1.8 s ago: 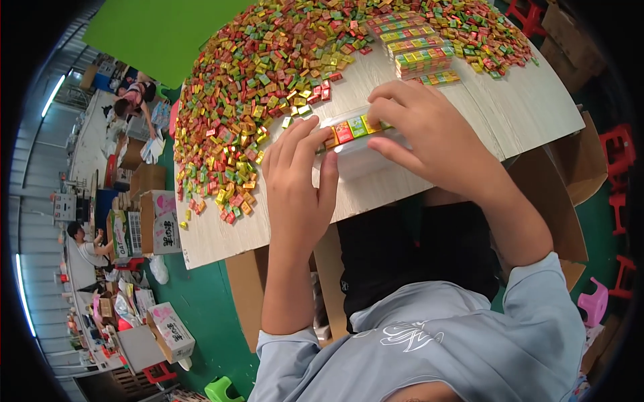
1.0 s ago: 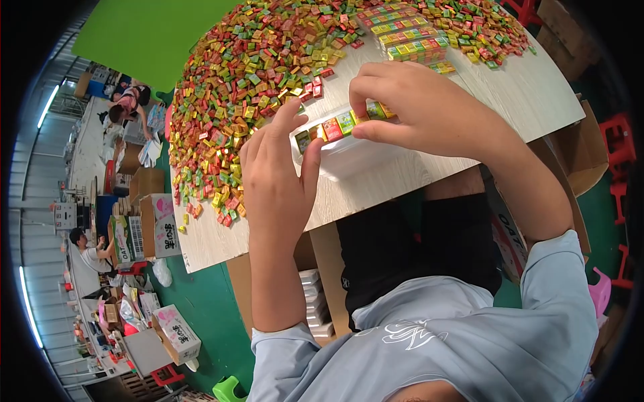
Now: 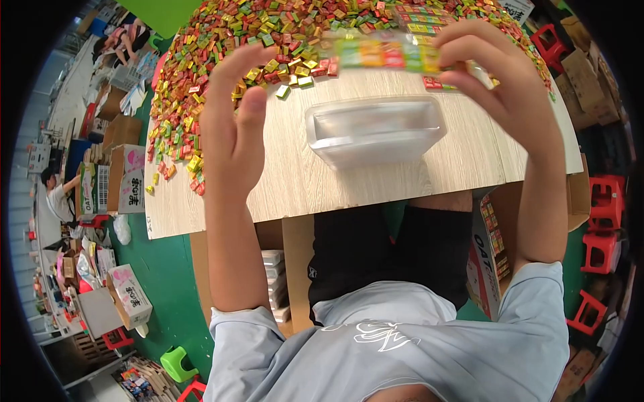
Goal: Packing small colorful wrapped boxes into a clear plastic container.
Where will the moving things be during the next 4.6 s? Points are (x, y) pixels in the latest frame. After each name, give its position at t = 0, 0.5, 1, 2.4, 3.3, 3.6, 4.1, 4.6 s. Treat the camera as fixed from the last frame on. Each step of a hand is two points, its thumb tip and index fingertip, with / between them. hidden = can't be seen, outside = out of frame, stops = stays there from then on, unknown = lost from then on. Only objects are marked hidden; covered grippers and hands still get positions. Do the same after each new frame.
clear tray of colorful boxes: (392, 54) (449, 86) (445, 84) (443, 85) (426, 75) stops
small red box: hidden hidden hidden (348, 85) (366, 115) (366, 115) (358, 107) (347, 101)
small red box: hidden hidden hidden hidden (364, 89) (355, 85) (368, 95) (381, 102)
left hand: (260, 82)/(262, 50) (305, 111)/(294, 83) (317, 111)/(309, 79) (352, 121)/(349, 77) (360, 148)/(381, 112) (346, 151)/(372, 115) (337, 152)/(358, 123) (336, 134)/(344, 117)
right hand: (445, 79)/(446, 63) (476, 96)/(475, 89) (468, 98)/(466, 87) (467, 100)/(466, 90) (407, 84)/(399, 77) (383, 95)/(367, 84) (381, 104)/(368, 92) (382, 112)/(369, 96)

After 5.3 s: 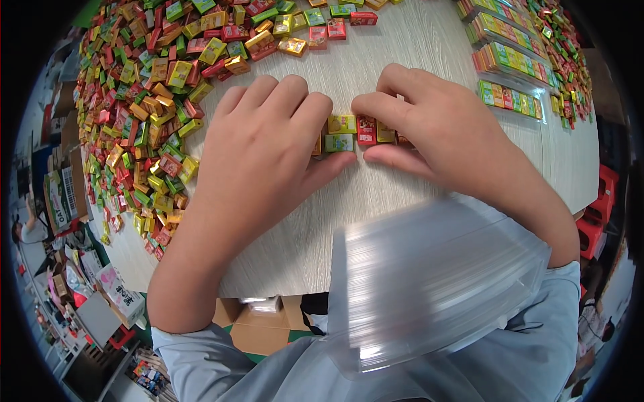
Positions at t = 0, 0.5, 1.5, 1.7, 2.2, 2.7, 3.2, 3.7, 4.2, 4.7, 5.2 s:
small red box: (366, 130) (377, 119) (377, 138) (377, 137) (381, 119) (376, 127) (376, 130) (375, 129) hidden hidden hidden
small red box: (402, 137) hidden hidden hidden (418, 129) (415, 137) (413, 138) (412, 135) hidden hidden hidden
small yellow box: (385, 132) (401, 116) (400, 140) (399, 140) (403, 122) (398, 130) (396, 132) (395, 128) hidden hidden hidden
small yellow box: (341, 124) (357, 131) (362, 138) (360, 138) (365, 119) (359, 127) (358, 137) (359, 136) hidden hidden hidden
small green box: (339, 143) (335, 140) (335, 120) (335, 120) (330, 133) (339, 137) (339, 137) (339, 137) hidden hidden hidden
small orange box: (317, 145) (312, 139) (303, 127) (310, 130) (312, 145) (314, 161) (314, 181) (313, 146) hidden hidden hidden
left hand: (333, 157)/(318, 116) (334, 156)/(343, 110) (317, 138)/(294, 109) (327, 137)/(309, 105) (334, 152)/(307, 135) (321, 165)/(290, 118) (319, 204)/(304, 126) (310, 171)/(317, 116) (319, 171)/(317, 122) (312, 155)/(315, 121) (325, 157)/(324, 120)
right hand: (380, 150)/(363, 108) (397, 133)/(375, 101) (385, 152)/(371, 123) (385, 150)/(371, 121) (387, 133)/(372, 101) (386, 144)/(367, 109) (389, 147)/(358, 108) (387, 148)/(353, 91) (386, 149)/(356, 96) (384, 149)/(357, 100) (382, 143)/(369, 113)

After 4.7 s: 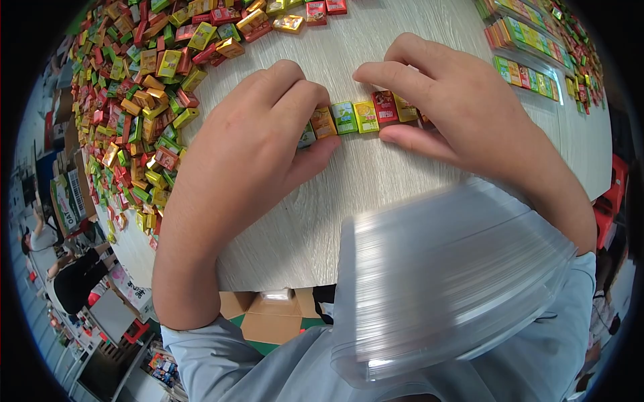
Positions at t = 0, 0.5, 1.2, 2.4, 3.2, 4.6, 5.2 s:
clear tray of colorful boxes: (362, 117) (365, 114) (371, 104) (370, 100) (358, 75) (443, 241) (455, 248)
left hand: (317, 139)/(319, 101) (331, 140)/(328, 100) (330, 128)/(332, 89) (351, 123)/(339, 88) (347, 100)/(336, 65) (385, 277)/(402, 279) (364, 271)/(365, 277)
right hand: (396, 130)/(364, 77) (393, 124)/(377, 91) (393, 121)/(389, 80) (404, 119)/(389, 81) (382, 94)/(377, 58) (477, 252)/(525, 239) (499, 251)/(522, 212)

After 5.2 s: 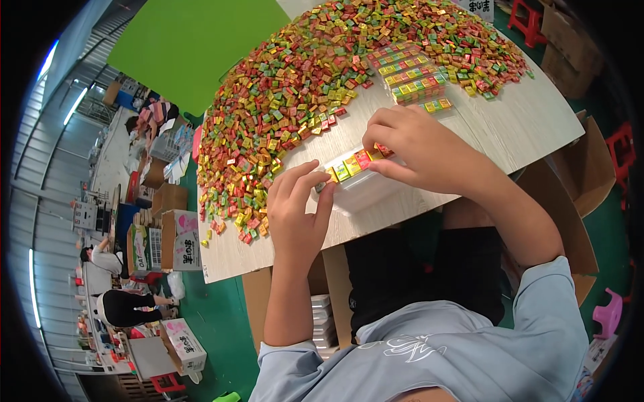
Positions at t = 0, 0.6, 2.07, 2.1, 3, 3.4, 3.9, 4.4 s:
clear tray of colorful boxes: (352, 166) (352, 166) (381, 128) (390, 124) (429, 122) (427, 116) (430, 113) (452, 104)
small red box: hidden hidden hidden hidden (341, 138) (347, 141) (357, 156) (357, 156)
small red box: hidden hidden hidden hidden hidden (345, 131) (358, 144) (352, 141)
left hand: (329, 186)/(323, 177) (337, 188)/(325, 176) (313, 144)/(304, 127) (319, 142)/(309, 126) (335, 154)/(326, 123) (350, 167)/(340, 130) (354, 180)/(351, 141) (338, 175)/(334, 148)
right hand: (376, 164)/(377, 148) (382, 168)/(385, 152) (421, 133)/(421, 118) (428, 129)/(429, 115) (454, 127)/(455, 119) (454, 120)/(454, 114) (458, 115)/(452, 106) (373, 145)/(361, 136)

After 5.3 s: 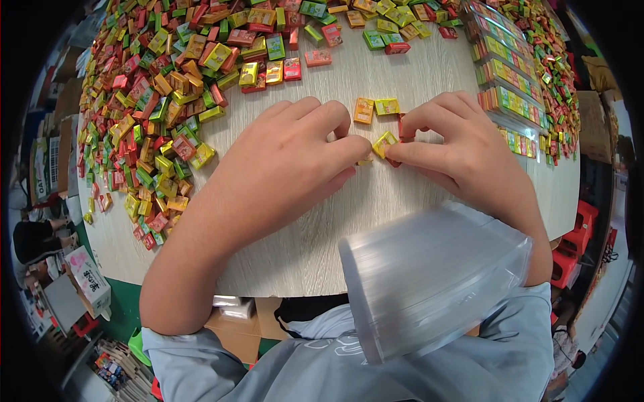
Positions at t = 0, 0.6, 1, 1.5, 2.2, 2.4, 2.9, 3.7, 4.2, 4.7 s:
small red box: (401, 125) (403, 119) (406, 140) (420, 159) (411, 164) stops
small yellow box: (383, 145) (379, 161) stops
small orange box: (363, 111) (363, 111) (363, 109) (322, 124) (327, 144) (328, 150) (331, 165) (327, 159) stops
small green box: (387, 39) (387, 39) (387, 39) (387, 39) (387, 39) (387, 39) (387, 39) (387, 39) (393, 41) (432, 132)
left hand: (338, 170)/(352, 151) (341, 183)/(359, 157) (338, 152)/(364, 109) (317, 140)/(312, 120) (308, 165)/(313, 156) (312, 165)/(314, 155) (318, 157)/(319, 150) (324, 172)/(336, 133) (323, 174)/(337, 135) (328, 176)/(354, 130)
right hand: (413, 166)/(397, 153) (414, 155)/(396, 141) (422, 143)/(415, 130) (432, 164)/(432, 155) (433, 148)/(416, 141) (435, 120)/(411, 102) (448, 58)/(421, 44) (451, 70)/(439, 57) (412, 51)/(384, 27) (443, 145)/(445, 136)

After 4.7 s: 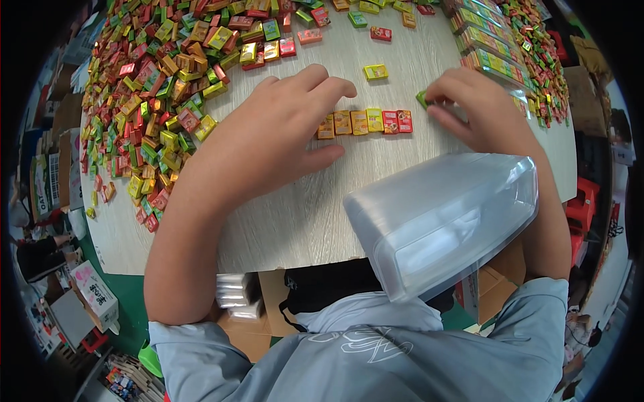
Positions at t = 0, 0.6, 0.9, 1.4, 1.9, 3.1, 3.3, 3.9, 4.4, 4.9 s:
small red box: (389, 122) (392, 120) (392, 119) (396, 122) (398, 123) (416, 120) (417, 119) (412, 117) (404, 119) (404, 123)
small red box: (404, 122) (406, 119) (406, 118) (410, 122) (413, 123) (428, 123) (430, 121) (425, 118) (418, 119) (418, 124)
small orange box: (359, 123) (360, 122) (360, 124) (364, 127) (360, 131) (397, 121) (399, 119) (395, 120) (385, 123) (384, 127)
small orange box: (342, 123) (344, 126) (345, 129) (348, 131) (326, 123) (366, 122) (361, 125) (358, 126) (353, 129) (353, 135)
small orange box: (326, 127) hidden hidden hidden (310, 126) (359, 117) (333, 123) (337, 128) (339, 132) hidden
small green box: (423, 98) (416, 120) (421, 125) (424, 128) (425, 130) (436, 134) (439, 132) (438, 127) (429, 126) (429, 127)
left hand: (328, 143)/(348, 95) (341, 145)/(354, 106) (344, 143)/(353, 109) (344, 147)/(359, 113) (319, 145)/(331, 104) (367, 136)/(383, 90) (340, 142)/(354, 91) (340, 147)/(362, 97) (348, 147)/(365, 100) (359, 145)/(376, 113)
right hand: (435, 109)/(435, 99) (420, 136)/(431, 123) (419, 143)/(421, 115) (410, 150)/(400, 111) (410, 147)/(402, 113) (423, 140)/(419, 111) (425, 140)/(421, 110) (427, 135)/(421, 106) (420, 143)/(411, 106) (424, 144)/(412, 113)

